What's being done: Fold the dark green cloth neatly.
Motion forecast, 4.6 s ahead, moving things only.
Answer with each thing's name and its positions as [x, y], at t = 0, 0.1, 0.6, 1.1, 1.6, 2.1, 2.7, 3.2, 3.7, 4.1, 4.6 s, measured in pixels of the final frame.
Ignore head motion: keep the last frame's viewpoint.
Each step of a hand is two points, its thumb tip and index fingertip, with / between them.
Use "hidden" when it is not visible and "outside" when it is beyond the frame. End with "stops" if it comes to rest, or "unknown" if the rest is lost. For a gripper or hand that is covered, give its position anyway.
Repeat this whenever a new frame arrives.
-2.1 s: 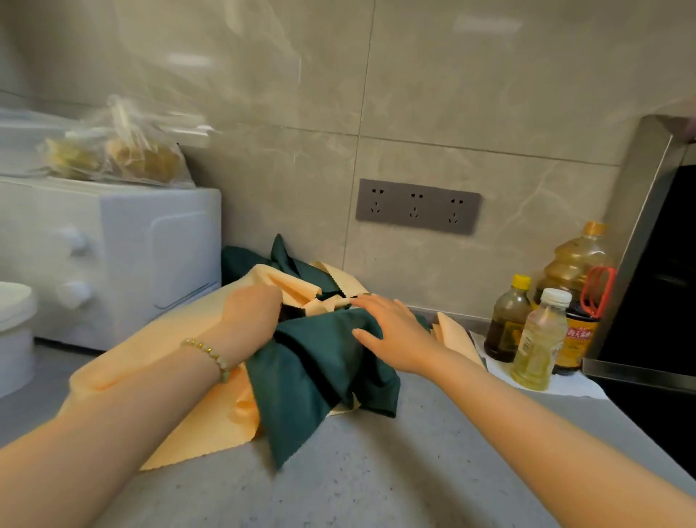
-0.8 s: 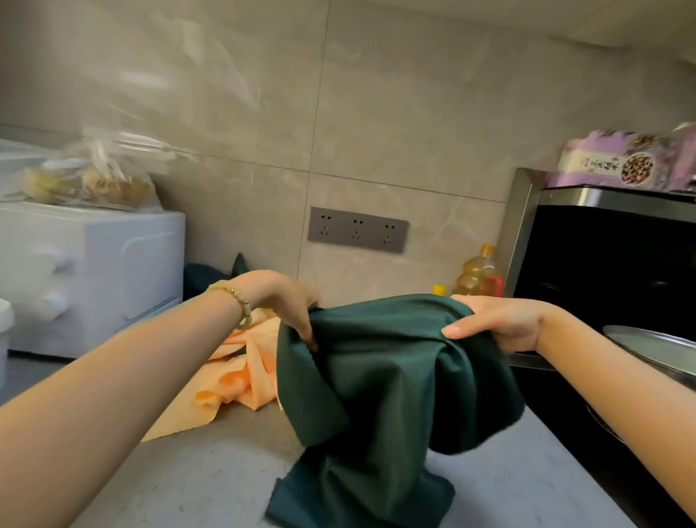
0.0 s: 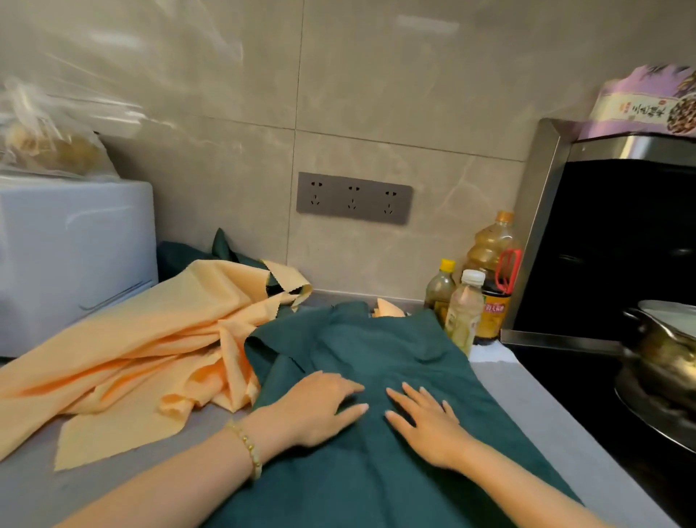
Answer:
dark green cloth: [375, 419] [377, 427] [371, 435] [386, 455] [386, 420] [393, 522] [395, 486] [360, 460] [356, 459] [380, 481] [374, 482]
left hand: [367, 402]/[364, 380] [364, 397]/[362, 373] [285, 298]/[275, 260] outside/[365, 508] [259, 421]/[280, 403] outside [292, 436]/[298, 417] [263, 413]/[293, 393] [341, 384]/[339, 343] [367, 510]/[360, 444] [325, 463]/[313, 463]
right hand: [381, 406]/[386, 382] [390, 410]/[396, 384] [400, 418]/[404, 386] outside [512, 498]/[475, 459] outside [437, 470]/[441, 444] [373, 455]/[365, 419] [374, 461]/[363, 420] [432, 495]/[422, 465] [437, 463]/[443, 464]

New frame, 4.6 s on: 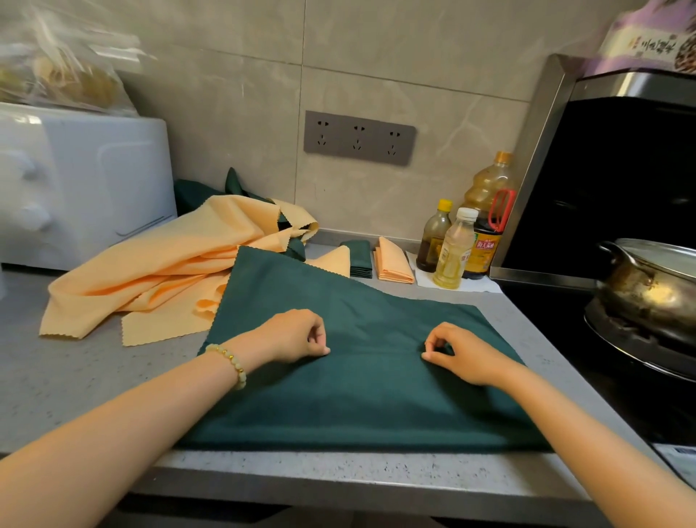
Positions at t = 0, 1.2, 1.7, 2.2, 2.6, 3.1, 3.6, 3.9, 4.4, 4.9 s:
dark green cloth: [370, 365] [349, 347] [340, 346] [343, 347] [345, 347] [347, 349] [351, 354] [356, 352] [359, 363] [367, 365]
left hand: [331, 350]/[321, 350] [390, 379]/[381, 343] [394, 367]/[384, 343] [397, 370]/[385, 344] [396, 366]/[387, 343] [390, 374]/[384, 341] [394, 379]/[385, 343] [392, 377]/[384, 343] [326, 369]/[335, 340] [326, 309]/[322, 281]
right hand: [420, 354]/[425, 355] [393, 369]/[389, 343] [405, 348]/[408, 349] [407, 346]/[409, 348] [405, 345]/[409, 346] [400, 371]/[397, 345] [508, 383]/[505, 359] [409, 361]/[403, 340] [384, 374]/[384, 346] [379, 375]/[383, 345]

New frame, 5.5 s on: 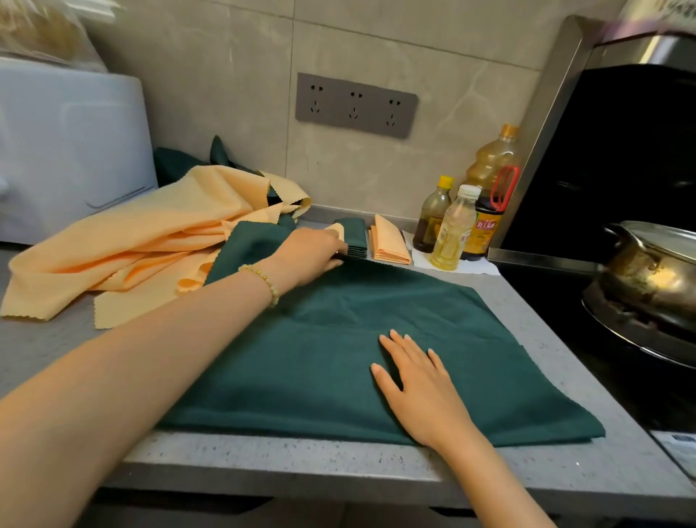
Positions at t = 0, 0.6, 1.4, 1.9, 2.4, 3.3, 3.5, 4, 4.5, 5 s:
dark green cloth: [364, 343] [363, 378] [359, 377] [360, 378] [360, 376] [353, 373] [350, 372] [367, 375] [372, 376] [384, 375]
left hand: [344, 256]/[345, 249] [328, 425]/[324, 406] [354, 417]/[362, 413] [365, 415]/[371, 402] [348, 342]/[342, 311] [344, 346]/[342, 313] [344, 346]/[342, 313] [353, 348]/[357, 320] [327, 345]/[330, 316] [305, 351]/[303, 319]
right hand: [373, 361]/[382, 324] [433, 417]/[417, 392] [416, 428]/[401, 412] [410, 431]/[401, 424] [375, 321]/[368, 303] [438, 358]/[446, 329] [475, 358]/[485, 333] [404, 351]/[400, 326] [384, 352]/[387, 325] [350, 381]/[342, 343]

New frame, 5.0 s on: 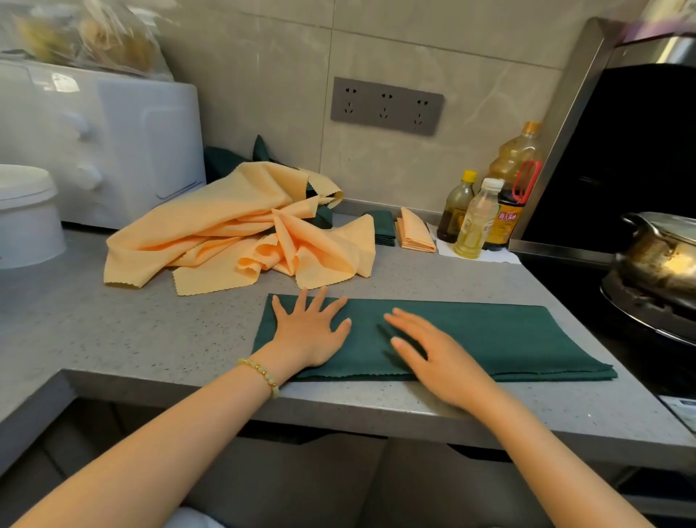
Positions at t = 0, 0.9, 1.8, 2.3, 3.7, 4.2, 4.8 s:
dark green cloth: [419, 339] [460, 343] [489, 324] [475, 333] [435, 322] [439, 328] [444, 323]
left hand: [350, 318]/[345, 293] [382, 339]/[385, 312] [455, 334]/[452, 347] [446, 352]/[434, 326] [452, 361]/[435, 318] [449, 371]/[411, 307] [433, 384]/[427, 325]
right hand: [392, 339]/[382, 310] [379, 405]/[378, 358] [514, 343]/[522, 361] [514, 336]/[525, 345] [454, 336]/[439, 309] [478, 341]/[470, 313] [476, 391]/[457, 335]

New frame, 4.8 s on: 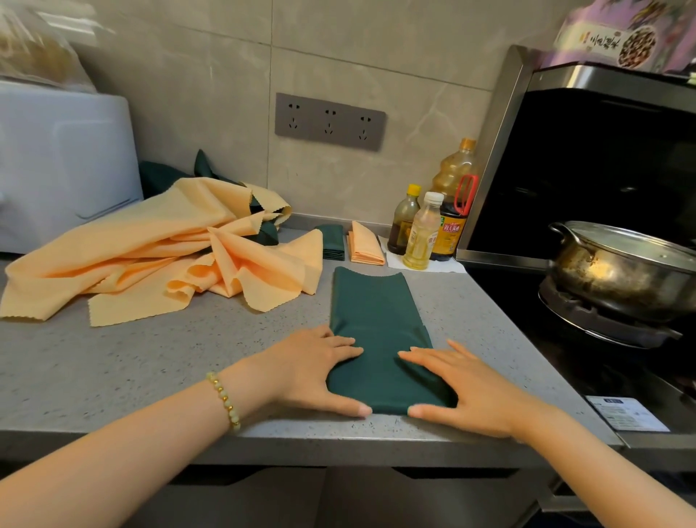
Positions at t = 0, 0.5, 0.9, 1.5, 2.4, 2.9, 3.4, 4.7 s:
dark green cloth: [381, 341] [379, 335] [381, 331] [385, 321] [368, 324] [364, 328] [365, 354] [369, 352]
left hand: [367, 407]/[367, 343] [334, 373]/[363, 341] [350, 373]/[364, 333] [347, 322]/[339, 339] [334, 306]/[312, 291] [357, 301]/[356, 285] [361, 322]/[363, 299] [333, 346]/[340, 333]
right hand: [410, 410]/[395, 352] [430, 389]/[409, 357] [421, 382]/[422, 367] [413, 325]/[409, 331] [414, 309]/[423, 312] [370, 301]/[372, 286] [369, 325]/[372, 304] [415, 345]/[394, 347]

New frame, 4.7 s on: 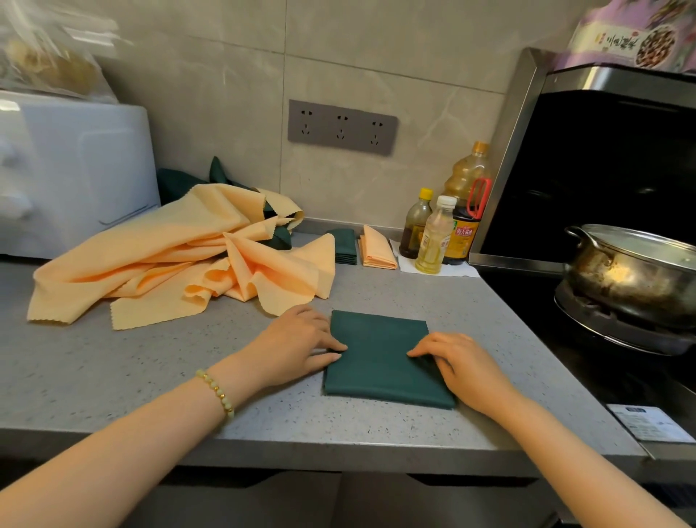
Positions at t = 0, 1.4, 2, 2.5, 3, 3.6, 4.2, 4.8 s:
dark green cloth: [383, 357] [383, 330] [381, 333] [374, 335] [388, 330] [376, 300] [341, 224] [341, 236]
left hand: [347, 350]/[354, 338] [354, 315]/[352, 301] [362, 306]/[359, 291] [371, 328]/[365, 299] [363, 319]/[353, 299] [364, 292]/[354, 299] [329, 218]/[322, 216] [332, 230]/[314, 223]
right hand: [429, 350]/[408, 352] [425, 332]/[428, 349] [368, 325]/[368, 304] [377, 328]/[376, 305] [428, 314]/[430, 305] [378, 303]/[371, 296] [342, 225]/[354, 215] [339, 232]/[345, 216]

